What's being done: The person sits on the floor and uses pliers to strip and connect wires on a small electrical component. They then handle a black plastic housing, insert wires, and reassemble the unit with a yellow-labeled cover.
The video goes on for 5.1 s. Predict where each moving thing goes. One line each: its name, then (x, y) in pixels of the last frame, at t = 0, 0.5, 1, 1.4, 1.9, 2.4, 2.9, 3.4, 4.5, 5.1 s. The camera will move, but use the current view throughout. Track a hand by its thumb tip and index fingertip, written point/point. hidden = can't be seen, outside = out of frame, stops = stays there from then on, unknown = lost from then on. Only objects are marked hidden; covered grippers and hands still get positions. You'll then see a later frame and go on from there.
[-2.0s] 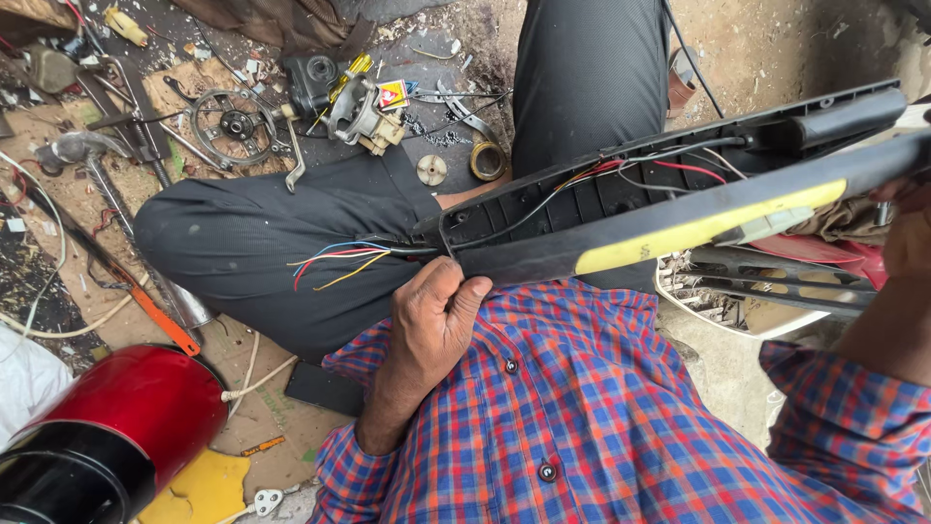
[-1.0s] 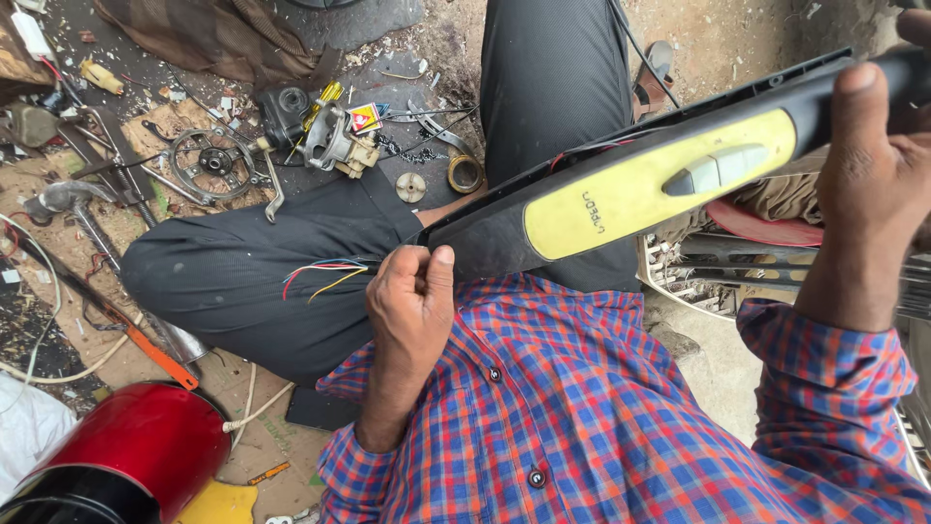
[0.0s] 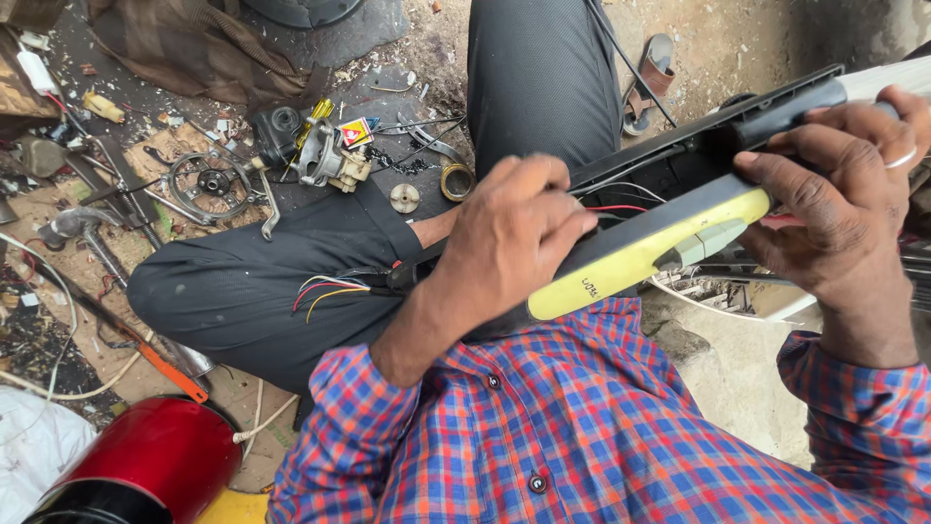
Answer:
black plastic housing with wires: (640, 172) (622, 155) (608, 149) (596, 155) (596, 142) (569, 145) (596, 148) (557, 231) (535, 221) (530, 205)
black cover with yellow label: (647, 247) (629, 214) (623, 193) (609, 190) (591, 171) (564, 184) (605, 180) (567, 280) (592, 220) (595, 218)
left hand: (589, 230)/(572, 216) (561, 196)/(555, 183) (544, 286)/(544, 164) (517, 272)/(510, 174) (501, 240)/(504, 132) (479, 252)/(473, 147) (487, 239)/(498, 152) (529, 246)/(543, 202) (521, 188)/(488, 136) (529, 165)/(497, 108)
right hand: (725, 208)/(742, 161) (704, 185)/(707, 114) (711, 189)/(703, 105) (701, 182)/(700, 96) (814, 130)/(787, 63) (801, 130)/(752, 74) (818, 158)/(777, 135) (583, 321)/(597, 217) (580, 281)/(625, 169) (571, 279)/(632, 177)

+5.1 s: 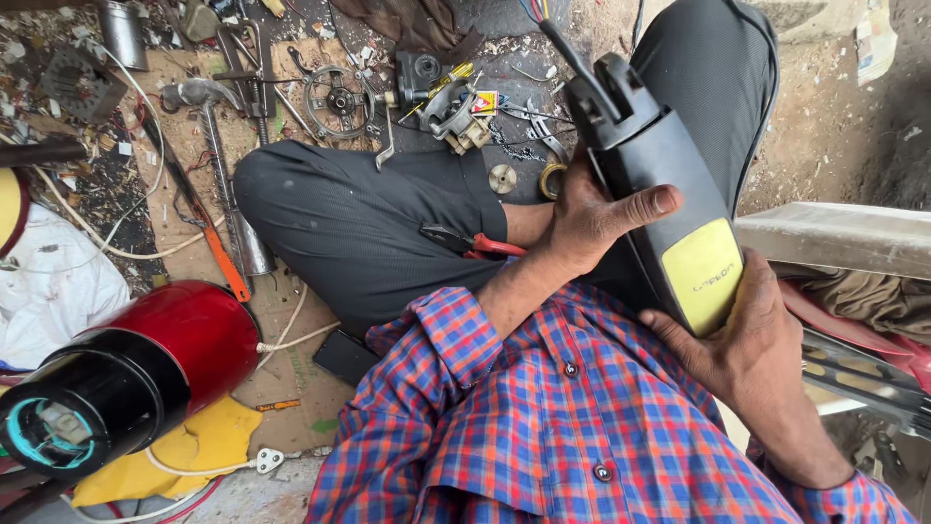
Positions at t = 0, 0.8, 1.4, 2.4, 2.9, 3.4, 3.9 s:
black plastic housing with wires: (640, 240) (640, 209) (624, 169) (623, 193) (613, 196) (621, 202) (624, 193)
black cover with yellow label: (703, 274) (704, 267) (677, 218) (696, 301) (672, 265) (684, 264) (679, 247)
left hand: (668, 202)/(643, 140) (688, 215)/(664, 154) (699, 197)/(685, 169) (684, 216)/(679, 169) (621, 155)/(645, 140) (618, 125)/(641, 120) (644, 149)/(634, 112)
right hand: (648, 323)/(750, 248) (644, 317)/(752, 236) (621, 263)/(716, 174) (667, 292)/(683, 214) (624, 286)/(719, 184) (634, 283)/(726, 180) (624, 258)/(723, 160)

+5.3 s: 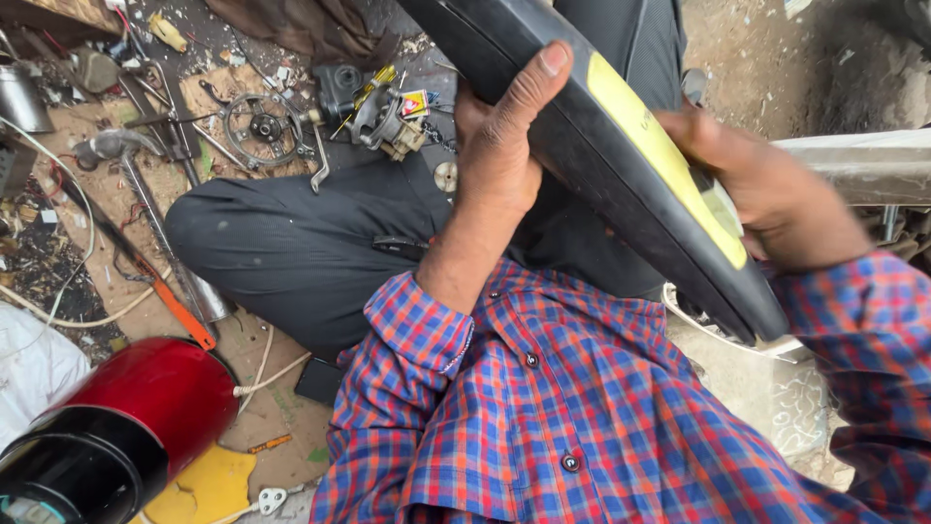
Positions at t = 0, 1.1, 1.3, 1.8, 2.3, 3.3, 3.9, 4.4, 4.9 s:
black plastic housing with wires: (604, 189) (577, 138) (588, 123) (563, 113) (557, 113) (599, 194) (548, 199) (538, 251) (596, 295)
black cover with yellow label: (662, 160) (630, 116) (637, 105) (621, 100) (614, 96) (689, 181) (614, 207) (637, 296) (621, 328)
left hand: (552, 60)/(531, 29) (486, 69)/(490, 16) (502, 31)/outside (476, 27)/outside (533, 137)/(532, 25) (563, 222)/(581, 34) (569, 157)/(552, 99) (551, 236)/(553, 160) (481, 224)/(508, 220)
right hand: (704, 143)/(608, 147) (662, 289)/(658, 218) (652, 275)/(648, 197) (624, 279)/(664, 204) (568, 254)/(648, 146) (635, 231)/(703, 101) (574, 231)/(629, 128) (598, 298)/(591, 187) (620, 293)/(599, 226)

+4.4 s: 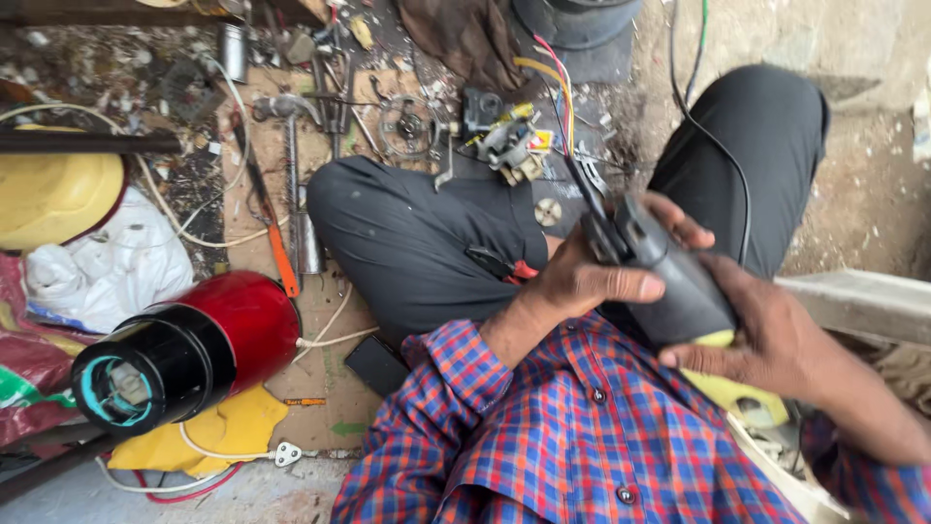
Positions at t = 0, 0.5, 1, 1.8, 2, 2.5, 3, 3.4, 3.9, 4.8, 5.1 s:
black plastic housing with wires: (640, 298) (681, 357) (670, 362) (687, 361) (678, 359) (678, 359) (678, 347) (681, 322) (699, 293) (358, 96) (348, 54)
black cover with yellow label: (720, 371) (688, 400) (685, 396) (681, 391) hidden hidden hidden hidden (724, 359) (341, 77) (332, 33)
left hand: (655, 288)/(675, 223) (581, 261)/(606, 266) (575, 276)/(588, 259) (590, 314)/(591, 267) (529, 263)/(521, 230) (526, 214)/(519, 174) (644, 395)/(668, 309) (650, 346)/(678, 292) (591, 246)/(602, 232) (193, 157)/(234, 132) (207, 92)/(245, 102)
right hand: (675, 364)/(693, 260) (691, 369)/(690, 297) (689, 409)/(673, 307) (641, 236)/(633, 152) (572, 187)/(557, 131) (562, 187)/(565, 118) (586, 167)/(594, 120) (579, 133)/(592, 97) (780, 422)/(798, 318) (578, 154)/(591, 73) (591, 196)/(598, 152)

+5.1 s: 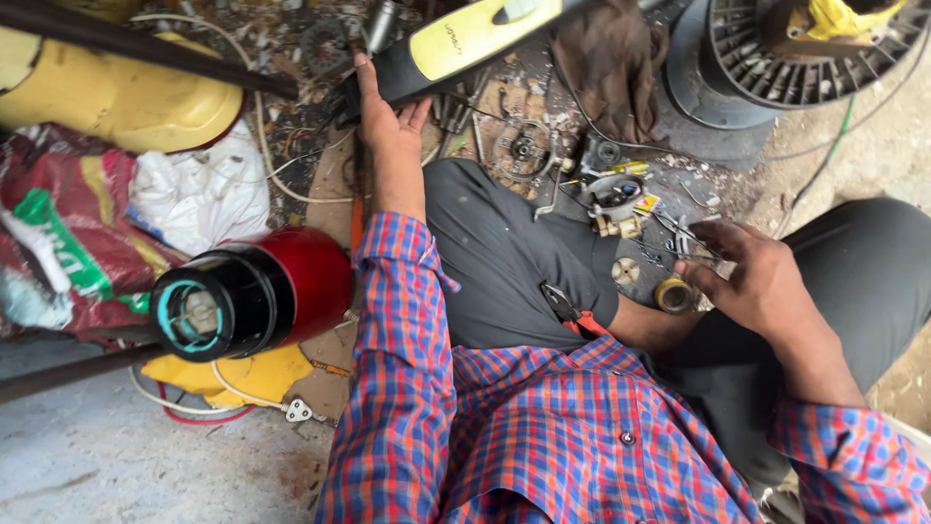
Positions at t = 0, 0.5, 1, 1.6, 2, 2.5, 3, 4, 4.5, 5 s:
black plastic housing with wires: (487, 55) (458, 70) (471, 56) stops
black cover with yellow label: (480, 32) (456, 42) (473, 34) stops
round spoked metal motor bracket: (522, 148) (522, 148) (522, 148) (539, 156) (642, 169) (895, 200) outside outside outside (895, 272)
motor stator with yellow tape: (836, 17) (836, 17) (836, 17) (836, 17) (836, 17) (836, 17) (789, 22) (779, 270) (792, 270) (747, 236)
small black plastic gearbox cover: (601, 153) (601, 153) (601, 153) (601, 153) (655, 193) (737, 253) (767, 239) hidden hidden hidden
metal motor end cap with cream gearbox: (615, 202) (615, 202) (615, 202) (613, 230) (643, 248) stops
left hand: (352, 53)/(371, 68) (356, 50)/(387, 86) (546, 177)/(545, 144) (524, 153)/(542, 115) (655, 190)/(654, 187) (775, 73)/outside (741, 81)/outside (730, 335)/(677, 163) (734, 338)/(682, 161) (716, 300)/(681, 152)
right hand: (680, 268)/(700, 228) (668, 272)/(684, 236) (632, 258)/(660, 216) (605, 267)/(643, 192) (667, 231)/(737, 137) (861, 228)/(814, 176) outside/(854, 182) (886, 339)/(818, 200) (884, 355)/(817, 194) (843, 274)/(747, 183)

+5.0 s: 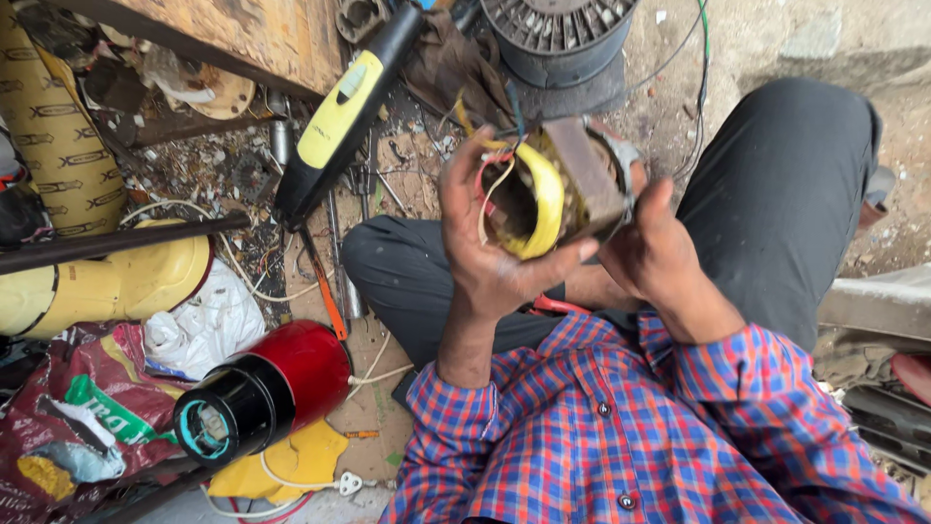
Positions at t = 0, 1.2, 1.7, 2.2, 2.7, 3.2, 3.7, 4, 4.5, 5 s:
round spoked metal motor bracket: (620, 175) (608, 165) (596, 161) (641, 158) (680, 155) (665, 169) (656, 182) (643, 180) (624, 203) (645, 181)
motor stator with yellow tape: (550, 189) (559, 163) (539, 170) (582, 172) (626, 164) (614, 186) (606, 190) (599, 194) (651, 207) (697, 221)
left hand: (584, 248)/(485, 144) (582, 196)/(512, 120) (556, 223)/(496, 135) (607, 223)/(529, 126) (654, 212)/(575, 110) (618, 248)/(559, 142) (602, 260)/(538, 143) (608, 256)/(540, 145) (698, 280)/(597, 149) (677, 298)/(620, 207)
right hand: (671, 178)/(583, 134) (640, 155)/(572, 148) (605, 195)/(578, 141) (664, 183)/(625, 130) (732, 139)/(654, 114) (709, 175)/(640, 136) (689, 202)/(634, 143) (692, 182)/(620, 147) (708, 155)/(616, 148) (732, 167)/(656, 161)

